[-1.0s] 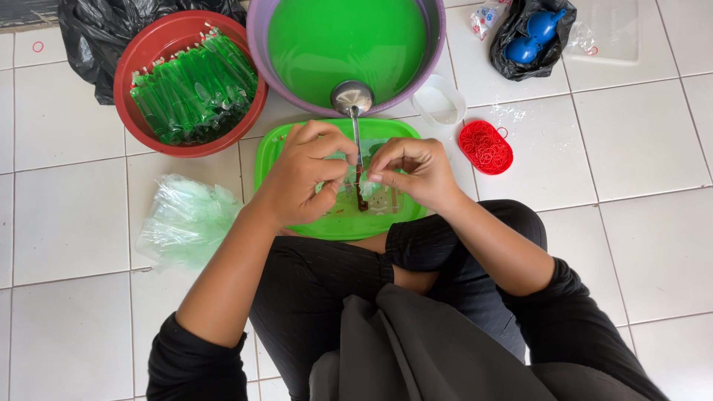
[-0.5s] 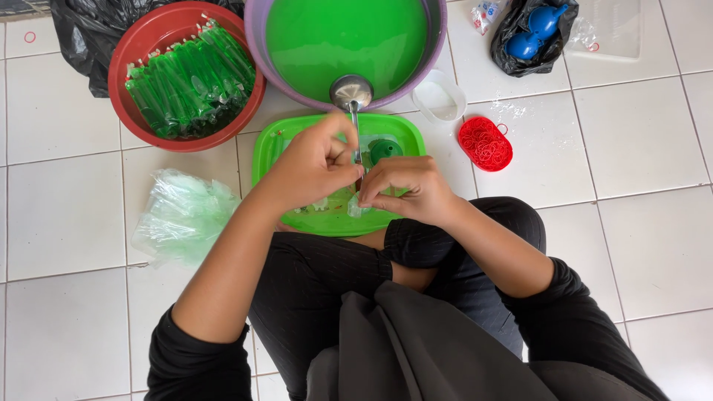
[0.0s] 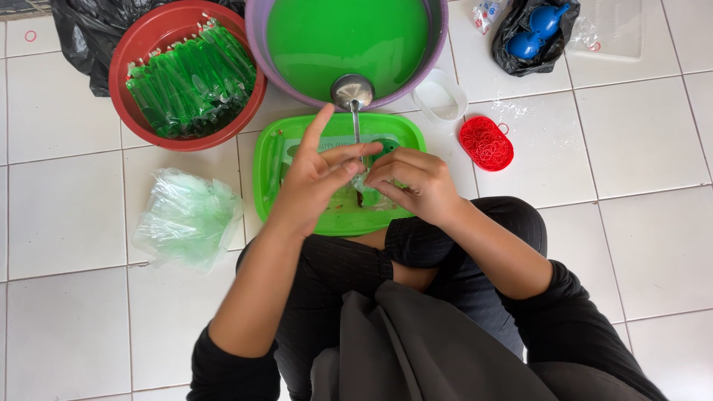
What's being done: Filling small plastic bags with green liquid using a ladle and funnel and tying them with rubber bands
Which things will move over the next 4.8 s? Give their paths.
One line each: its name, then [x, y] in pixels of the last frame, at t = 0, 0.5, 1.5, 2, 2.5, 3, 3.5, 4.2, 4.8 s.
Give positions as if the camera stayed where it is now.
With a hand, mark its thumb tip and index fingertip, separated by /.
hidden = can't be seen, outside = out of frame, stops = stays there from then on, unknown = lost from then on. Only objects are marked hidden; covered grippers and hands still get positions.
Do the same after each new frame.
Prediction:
small plastic bag of green liquid: [363, 183] [369, 178] [373, 178] [381, 183] [374, 185] [378, 179] [394, 171] [391, 168] [403, 159]
red rubber band: [362, 163] [370, 152] [375, 164] [379, 174] [371, 172] [379, 169] [390, 163] [393, 160] [396, 153]
left hand: [358, 170]/[334, 109] [364, 156]/[324, 96] [371, 152]/[296, 89] [383, 180]/[324, 83] [373, 175]/[341, 84] [375, 171]/[337, 86] [383, 172]/[363, 90] [387, 166]/[376, 127] [403, 166]/[368, 134]
right hand: [364, 180]/[366, 184] [367, 172]/[369, 174] [374, 177]/[382, 169] [372, 189]/[387, 170] [382, 173]/[371, 169] [381, 169]/[383, 162] [423, 148]/[436, 156] [411, 135]/[421, 116] [401, 144]/[429, 98]

